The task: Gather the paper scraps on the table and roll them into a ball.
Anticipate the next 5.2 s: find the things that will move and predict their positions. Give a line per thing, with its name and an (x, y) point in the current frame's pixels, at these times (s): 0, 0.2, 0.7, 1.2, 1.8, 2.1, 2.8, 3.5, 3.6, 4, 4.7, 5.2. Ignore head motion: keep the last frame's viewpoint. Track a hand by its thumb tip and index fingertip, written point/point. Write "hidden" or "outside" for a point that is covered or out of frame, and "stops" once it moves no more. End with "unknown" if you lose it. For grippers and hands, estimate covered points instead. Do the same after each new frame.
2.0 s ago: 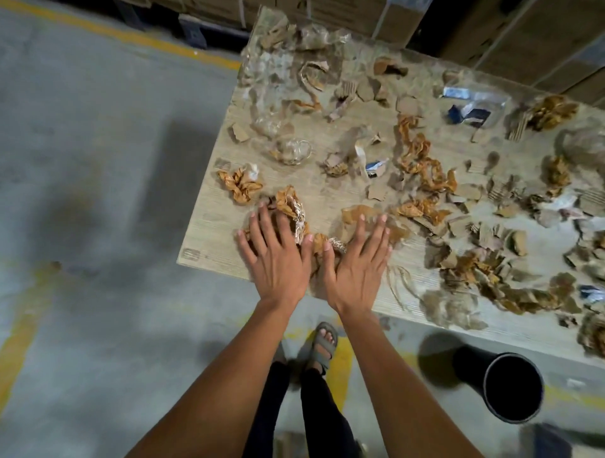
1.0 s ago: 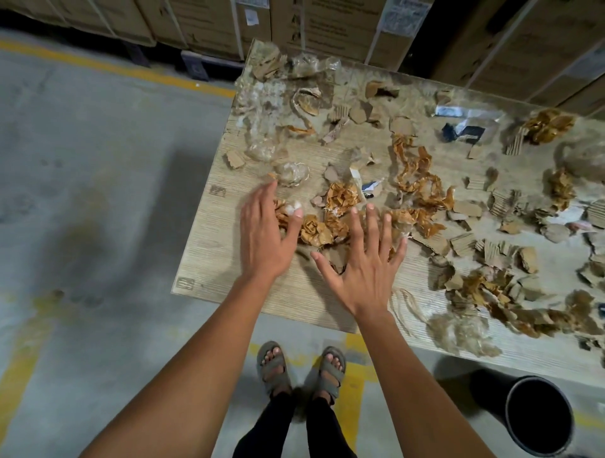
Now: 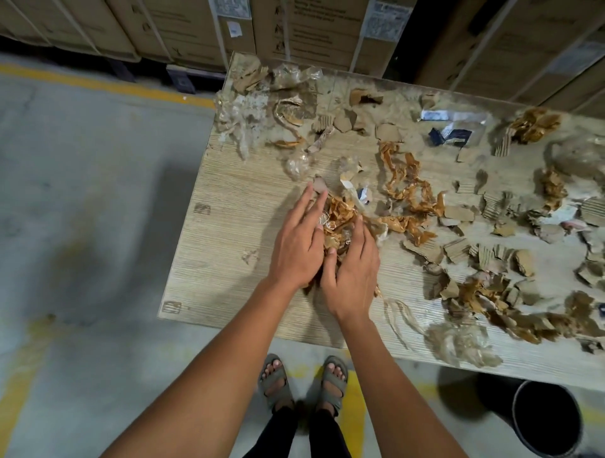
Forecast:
bunch of crumpled brown paper scraps: (337, 222) (344, 218) (348, 222) (342, 225) (336, 239) (355, 242) (493, 215) (474, 224) (476, 213) (484, 207) (505, 233) (505, 233)
left hand: (318, 219)/(321, 186) (334, 215)/(327, 183) (336, 224)/(341, 207) (326, 220)/(333, 223) (325, 234)/(323, 217) (343, 229)/(350, 218) (513, 206)/(520, 194) (487, 208)/(480, 192) (487, 208)/(481, 189) (497, 201)/(495, 181) (460, 297)/(428, 265) (484, 315)/(454, 274)
right hand: (338, 247)/(363, 219) (338, 246)/(358, 217) (355, 233)/(349, 230) (351, 227)/(354, 213) (358, 226)/(333, 228) (371, 237)/(355, 221) (533, 204)/(499, 213) (501, 206)/(505, 192) (496, 207)/(496, 192) (517, 199)/(506, 192) (604, 281)/(592, 265) (531, 306)/(530, 290)

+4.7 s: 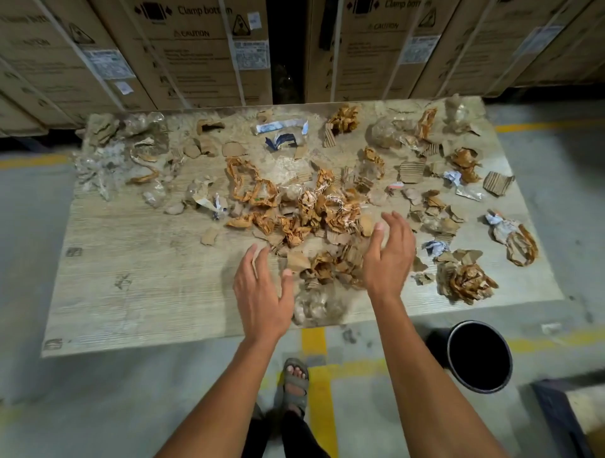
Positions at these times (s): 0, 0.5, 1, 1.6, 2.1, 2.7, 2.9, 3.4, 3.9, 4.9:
bunch of cardboard and paper scraps: (326, 267) (334, 267) (335, 260) (340, 259) (337, 257) (334, 216) (327, 202) (315, 195) (314, 197) hidden
left hand: (286, 268)/(266, 249) (324, 278)/(297, 251) (322, 260)/(315, 244) (326, 259)/(320, 240) (327, 249)/(331, 241) (330, 186)/(334, 186) (318, 170)/(323, 172) (309, 196)/(308, 190) (309, 190)/(311, 183) (139, 179)/(133, 164)
right hand: (383, 225)/(385, 215) (356, 260)/(364, 248) (350, 258)/(345, 248) (357, 254)/(363, 238) (349, 243)/(334, 255) (347, 186)/(330, 174) (340, 167)/(325, 165) (320, 195)/(318, 188) (322, 187)/(321, 180) (173, 175)/(173, 159)

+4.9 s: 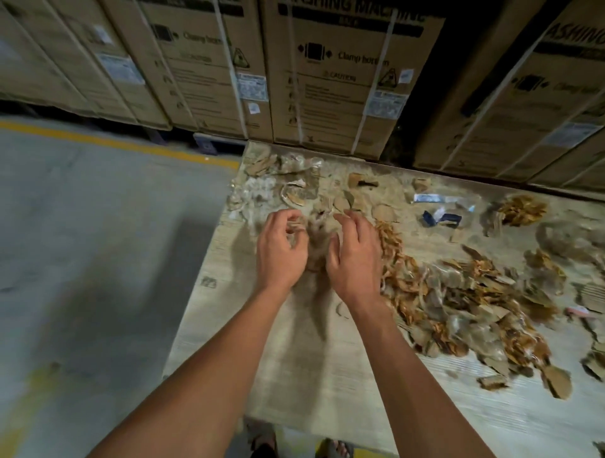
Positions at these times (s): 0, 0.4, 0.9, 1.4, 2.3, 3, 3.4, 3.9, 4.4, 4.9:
bunch of clear plastic and cardboard scraps: (284, 189) (284, 183) (281, 190) (316, 224) (326, 230) (317, 232) (319, 234) (320, 237) (329, 243) (326, 239)
blue and white plastic wrapper: (441, 211) (441, 211) (441, 211) (441, 211) (413, 189) (341, 198) (354, 194) (345, 208) (337, 223) (331, 219)
left hand: (301, 230)/(301, 215) (272, 195)/(250, 173) (270, 174)/(258, 158) (308, 195)/(295, 170) (319, 196)/(309, 183) (307, 193)/(296, 173) (335, 237)/(295, 191) (337, 252)/(319, 191) (329, 236)/(325, 215) (316, 238)/(325, 216)
right hand: (337, 236)/(341, 219) (298, 185)/(313, 168) (285, 176)/(290, 173) (376, 176)/(407, 170) (361, 184)/(378, 186) (326, 194)/(345, 177) (315, 188)/(310, 186) (325, 183)/(326, 175) (345, 186)/(344, 183) (324, 227)/(348, 214)

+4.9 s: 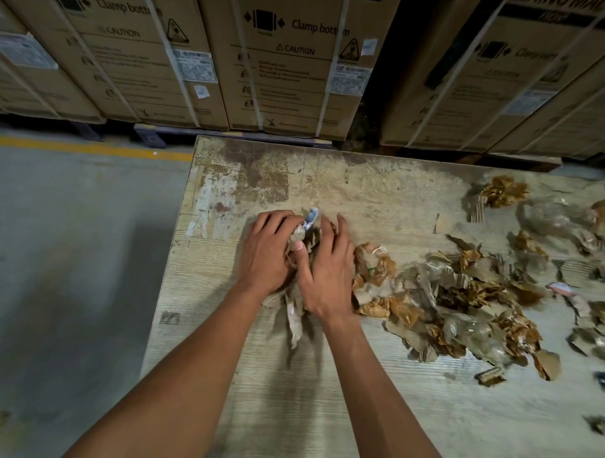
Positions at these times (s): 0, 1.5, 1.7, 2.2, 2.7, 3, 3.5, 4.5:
bunch of crumpled brown paper scraps: (473, 307) (473, 307) (473, 307) (473, 307) (462, 304) (448, 306) stops
bunch of clear plastic and cardboard scraps: (304, 247) (320, 249) (325, 249) (448, 257) (490, 279) (474, 277) (474, 276) hidden
left hand: (292, 246)/(300, 220) (306, 245)/(322, 230) (312, 243)/(332, 235) (440, 245)/(466, 255) (491, 265)/(490, 273) (486, 272)/(476, 274) (463, 280)/(469, 270) (473, 290)/(463, 257)
right hand: (302, 239)/(326, 217) (340, 235)/(324, 225) (341, 233)/(331, 225) (480, 239)/(459, 237) (525, 269)/(494, 265) (485, 271)/(484, 267) (482, 269)/(483, 253) (481, 270)/(471, 261)

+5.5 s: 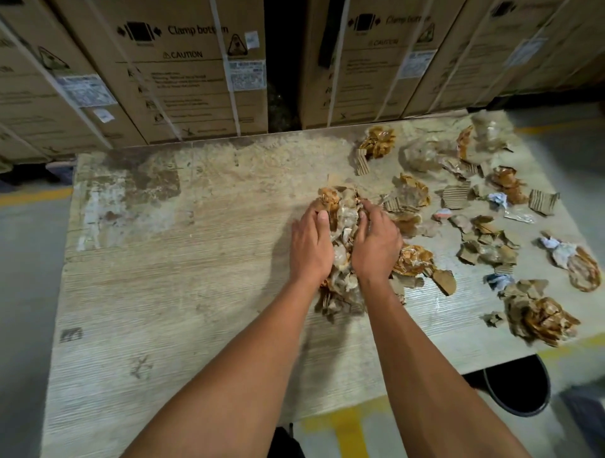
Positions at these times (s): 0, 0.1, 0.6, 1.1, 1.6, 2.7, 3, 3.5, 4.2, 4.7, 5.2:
bunch of crumpled brown paper scraps: (344, 250) (338, 250) (342, 241) (330, 248) (334, 237) (335, 246) stops
wad of crumpled brown paper: (545, 318) (545, 318) (545, 318) (545, 318) (545, 318) (545, 318) (545, 318) (521, 281) (521, 262) (515, 260) (512, 265)
brown tape loop with white paper: (573, 262) (573, 262) (573, 262) (573, 262) (573, 262) (573, 262) (573, 262) (539, 245) (518, 233) hidden hidden
left hand: (321, 210)/(313, 201) (313, 209)/(302, 196) (326, 226)/(306, 215) (288, 265)/(258, 251) (325, 244)/(290, 231) (452, 252)/(444, 237) (585, 315)/(524, 271) (543, 286)/(503, 254) (546, 268)/(506, 224) (548, 264)/(500, 223) (530, 275)/(507, 227)
right hand: (367, 213)/(365, 204) (366, 213)/(364, 205) (365, 214)/(365, 207) (365, 216)/(364, 208) (368, 208)/(362, 203) (463, 205)/(457, 196) (548, 228)/(545, 216) (557, 246)/(546, 232) (542, 202)/(533, 191) (520, 207)/(502, 198) (516, 231)/(510, 211)

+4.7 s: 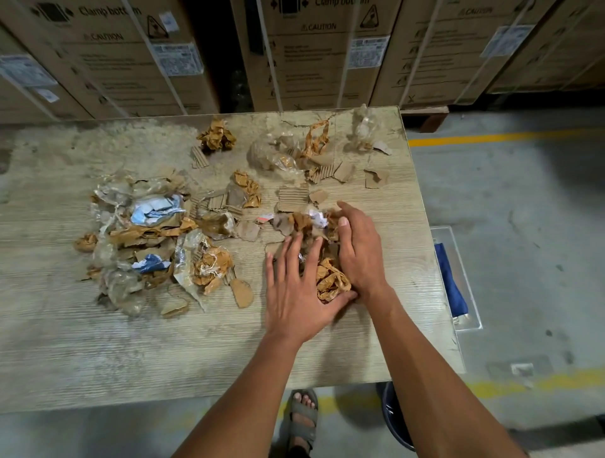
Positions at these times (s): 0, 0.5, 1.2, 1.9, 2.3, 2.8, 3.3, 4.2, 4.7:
bunch of crumpled brown paper scraps: (156, 244) (156, 244) (156, 244) (156, 244) (156, 244) (156, 244) (156, 244) (170, 237) (171, 239)
wad of crumpled brown paper: (331, 279) (326, 283) (314, 267) (312, 259) (311, 257) (249, 250) (123, 203) (149, 199) (145, 207)
left hand: (354, 287)/(314, 234) (342, 298)/(321, 240) (320, 268)/(313, 250) (321, 273)/(307, 233) (307, 250)/(308, 225) (258, 225)/(264, 238) (97, 183)/(128, 203) (144, 206)/(146, 205) (143, 201)/(142, 195)
right hand: (345, 218)/(338, 206) (328, 245)/(332, 222) (332, 264)/(328, 246) (309, 255)/(302, 247) (297, 260)/(308, 230) (266, 227)/(256, 207) (141, 190)/(126, 169) (150, 198)/(160, 169) (151, 193)/(157, 171)

